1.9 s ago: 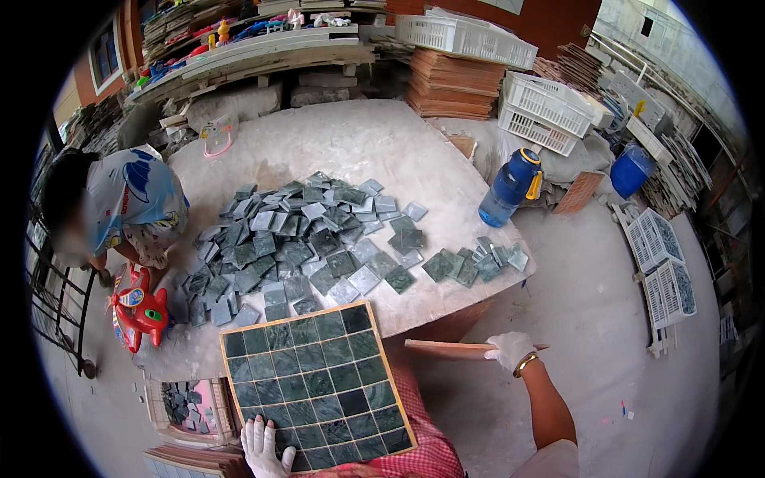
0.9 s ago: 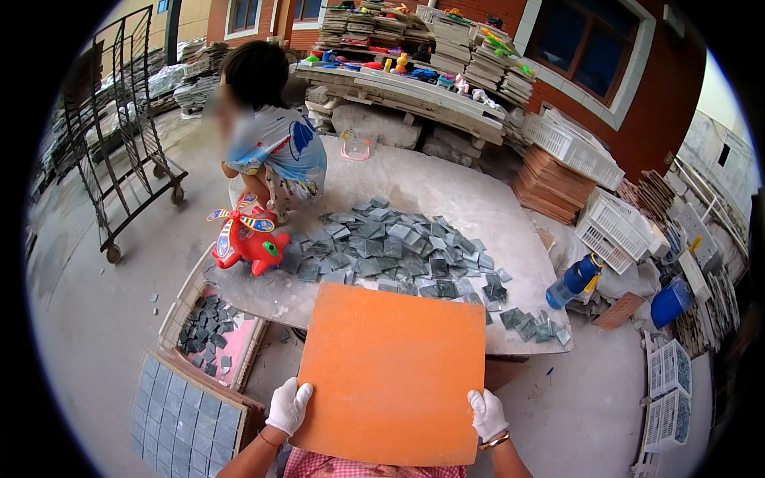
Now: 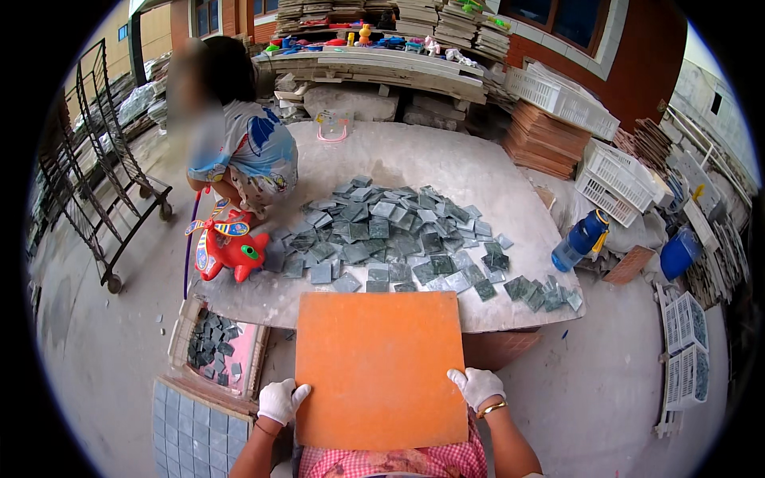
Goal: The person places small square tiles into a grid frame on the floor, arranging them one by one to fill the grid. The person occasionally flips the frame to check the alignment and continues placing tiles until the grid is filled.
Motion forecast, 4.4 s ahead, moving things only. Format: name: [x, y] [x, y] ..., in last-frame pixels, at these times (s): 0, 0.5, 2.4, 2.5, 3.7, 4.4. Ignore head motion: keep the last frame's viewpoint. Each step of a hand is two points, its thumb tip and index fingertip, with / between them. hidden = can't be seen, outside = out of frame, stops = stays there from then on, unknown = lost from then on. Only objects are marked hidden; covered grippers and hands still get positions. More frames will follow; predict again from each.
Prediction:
yellow grid frame: hidden hidden [378, 373] [379, 371] [379, 376] [390, 220]
left hand: [310, 387]/[292, 395] [319, 381]/[300, 388] [307, 351]/[315, 336] [309, 342]/[315, 327] [308, 423]/[308, 399] [326, 272]/[311, 255]
right hand: [450, 372]/[467, 383] [457, 373]/[474, 386] [452, 334]/[451, 323] [449, 322]/[449, 310] [476, 408]/[468, 391] [446, 280]/[460, 266]

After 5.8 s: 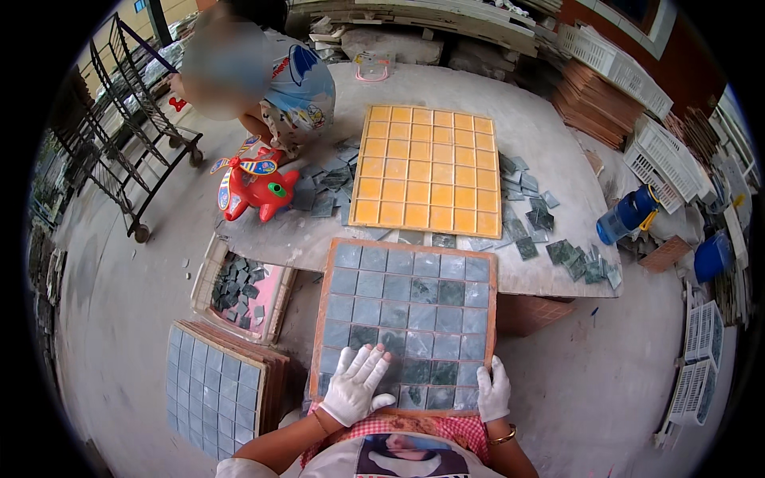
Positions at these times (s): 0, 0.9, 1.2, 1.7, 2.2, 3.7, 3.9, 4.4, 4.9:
orange backing board: [406, 325] [412, 324] [408, 325] [413, 322] [418, 321] [240, 402] [238, 408] [222, 390] [214, 367]
set of square tiles arranged six by six: [406, 325] [412, 324] [408, 325] [411, 323] [417, 322] [235, 404] [233, 409] [215, 391] [204, 368]
left hand: [395, 399]/[385, 355] [362, 352]/[338, 313] [433, 383]/[426, 335] [403, 366]/[402, 327] [342, 322]/[338, 319] [214, 463]/[225, 471] [209, 462]/[222, 469] [184, 415]/[182, 415] [219, 369]/[224, 369]
right hand: [480, 370]/[490, 358] [483, 367]/[493, 355] [491, 364]/[493, 355] [499, 373]/[495, 365] [503, 365]/[497, 364] [244, 326]/[250, 325] [349, 272]/[346, 267] [466, 227]/[455, 232] [468, 197]/[460, 194]

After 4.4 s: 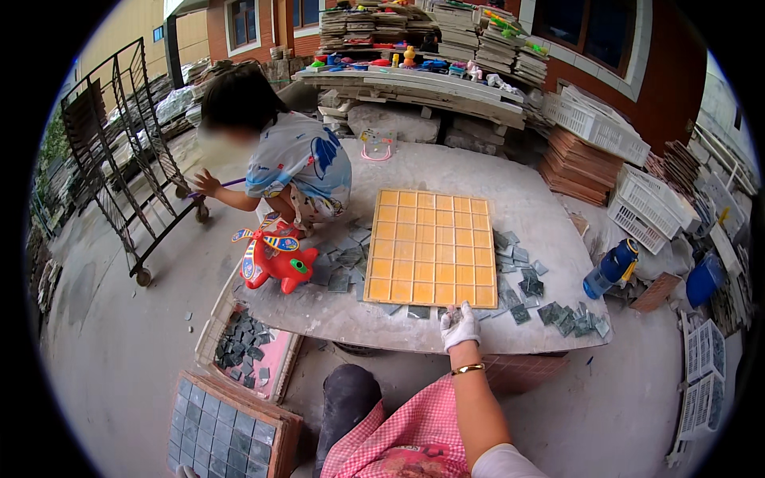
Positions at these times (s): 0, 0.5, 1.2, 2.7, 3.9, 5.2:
yellow grid frame: [433, 246] [436, 242] [422, 384] stops
orange backing board: [229, 440] [230, 424] stops
set of square tiles arranged six by six: [224, 440] [223, 424] stops
bunch of loose green-grey tiles: hidden hidden [441, 250] [432, 251] [439, 289] [422, 367]
left hand: [192, 458]/[189, 458] [239, 420]/[244, 421] [346, 403]/[345, 385] [426, 247]/[420, 239] [426, 262]/[419, 244] [419, 344]/[413, 317]
right hand: [469, 298]/[459, 303] [471, 273]/[464, 270] [463, 445]/[444, 445] [433, 241]/[438, 231] [466, 250]/[469, 242] [433, 354]/[440, 326]

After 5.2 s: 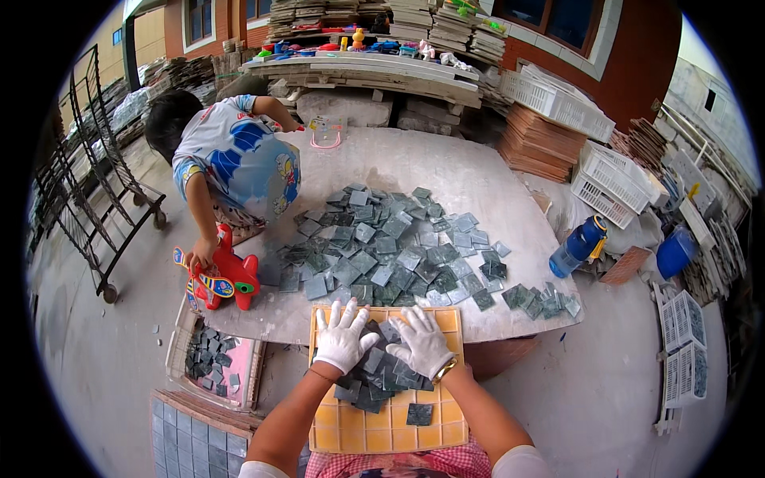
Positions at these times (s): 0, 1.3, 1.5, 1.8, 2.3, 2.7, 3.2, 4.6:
dark green square tile: hidden [442, 410] [437, 408] hidden hidden hidden [412, 417] [450, 435]
dark green square tile: hidden [373, 388] [387, 402] [399, 415] [398, 414] [397, 419] [328, 404] [353, 422]
left hand: [375, 341]/[366, 313] [374, 404]/[366, 373] [392, 420]/[383, 389] [404, 435]/[395, 396] [378, 404]/[408, 416] [400, 437]/[392, 407] [333, 422]/[315, 394] [347, 438]/[348, 410]
right hand: [391, 351]/[395, 320] [431, 429]/[450, 393] [425, 427]/[443, 389] [407, 414]/[409, 398] [416, 401]/[409, 404] [415, 412]/[406, 403] [427, 403]/[425, 395] [448, 449]/[452, 427]

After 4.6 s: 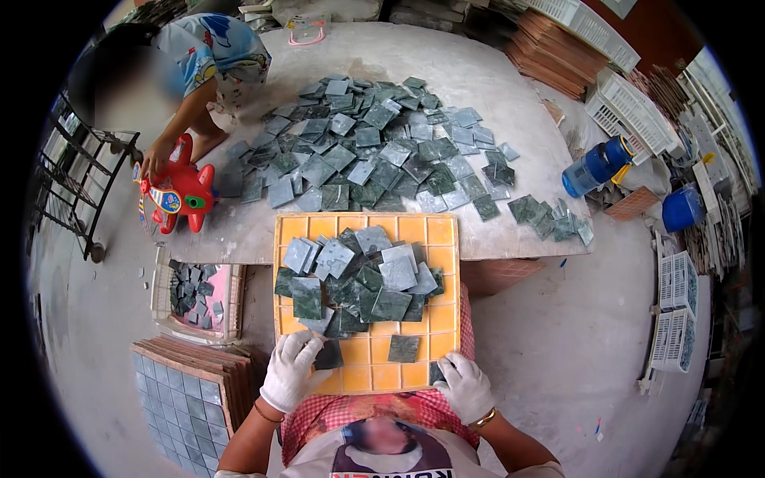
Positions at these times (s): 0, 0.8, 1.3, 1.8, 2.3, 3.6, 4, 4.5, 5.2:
dark green square tile: [327, 355] [297, 373] [301, 373] [302, 378] [293, 379] stops
dark green square tile: [404, 349] [410, 346] [425, 373] [419, 375] stops
dark green square tile: hidden hidden hidden hidden [364, 308] [328, 378] stops
dark green square tile: [391, 304] [391, 304] [391, 304] [391, 304] [398, 306] [391, 377] stops
dark green square tile: [307, 299] [307, 299] [307, 299] [307, 299] [307, 299] [307, 299] [307, 299] [311, 306] [354, 380]
left hand: [324, 373]/[322, 340] [296, 369]/[297, 356] [307, 391]/[302, 359] [305, 391]/[310, 363] [370, 337]/[371, 301] [323, 392]/[318, 362] [327, 391]/[324, 363] [315, 326]/[312, 289] [358, 397]/[352, 364]
right hand: [437, 386]/[443, 360] [412, 365]/[417, 331] [424, 390]/[425, 360] [418, 387]/[415, 363] [401, 323]/[411, 283] [397, 381]/[399, 356] [375, 351]/[375, 324] [358, 330]/[362, 294] [383, 338]/[376, 326]

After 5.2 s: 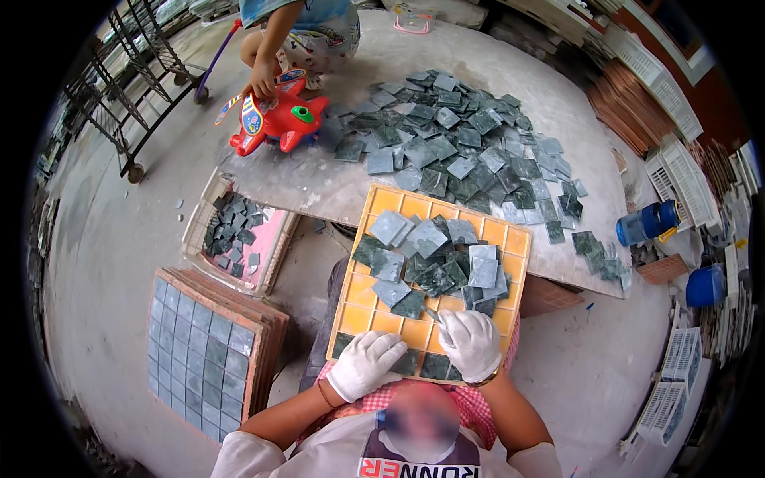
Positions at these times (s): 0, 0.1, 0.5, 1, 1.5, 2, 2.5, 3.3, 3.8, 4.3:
dark green square tile: [434, 315] [427, 332] [422, 344] [442, 340] stops
dark green square tile: [409, 305] [409, 305] [409, 305] [409, 305] [411, 304] [405, 312] [400, 335] [398, 336] [399, 338] [415, 341]
dark green square tile: [483, 307] [483, 307] [483, 307] [483, 307] [483, 310] [482, 327] [474, 337] [472, 343] stops
left hand: [395, 379]/[401, 345] [398, 380]/[406, 346] [393, 376]/[401, 348] [329, 309]/[328, 294] [401, 325]/[412, 292] [402, 333]/[402, 293] [391, 348]/[397, 328] [383, 334]/[399, 331] [386, 339]/[400, 330] [392, 325]/[419, 334]
right hand: [441, 326]/[443, 312] [435, 345]/[436, 331] [421, 361]/[428, 327] [442, 359]/[449, 328] [462, 332]/[486, 309] [474, 344]/[494, 313] [473, 355]/[480, 324] [473, 363]/[476, 350] [472, 351]/[476, 336] [453, 361]/[466, 331]

